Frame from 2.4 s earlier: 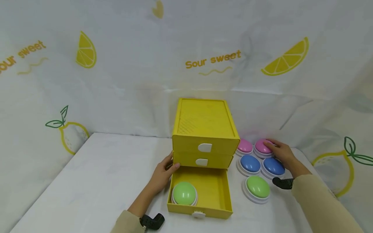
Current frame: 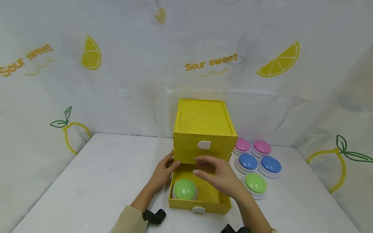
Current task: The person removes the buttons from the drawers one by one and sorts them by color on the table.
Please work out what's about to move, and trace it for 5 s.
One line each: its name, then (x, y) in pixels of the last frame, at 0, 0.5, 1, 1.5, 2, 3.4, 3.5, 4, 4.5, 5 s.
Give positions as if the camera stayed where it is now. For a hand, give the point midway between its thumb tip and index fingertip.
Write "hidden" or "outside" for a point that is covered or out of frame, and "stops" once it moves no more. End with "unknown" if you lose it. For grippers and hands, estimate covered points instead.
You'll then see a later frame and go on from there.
green round button: (185, 190) (185, 190) (185, 190) (185, 190) (186, 189) (276, 180) (282, 181) (283, 188) stops
right hand: (198, 168) (190, 180) (186, 187) (186, 184) (185, 186) (285, 171) (291, 172) (293, 177) stops

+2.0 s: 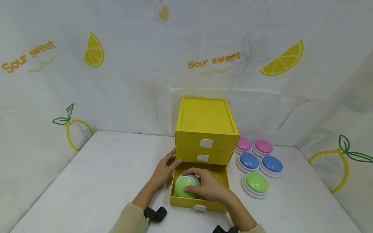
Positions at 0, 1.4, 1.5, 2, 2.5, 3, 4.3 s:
green round button: (187, 187) (278, 179) (284, 180) (285, 188) stops
right hand: (186, 184) (286, 170) (293, 172) (295, 177) (294, 179) (296, 179) (218, 213)

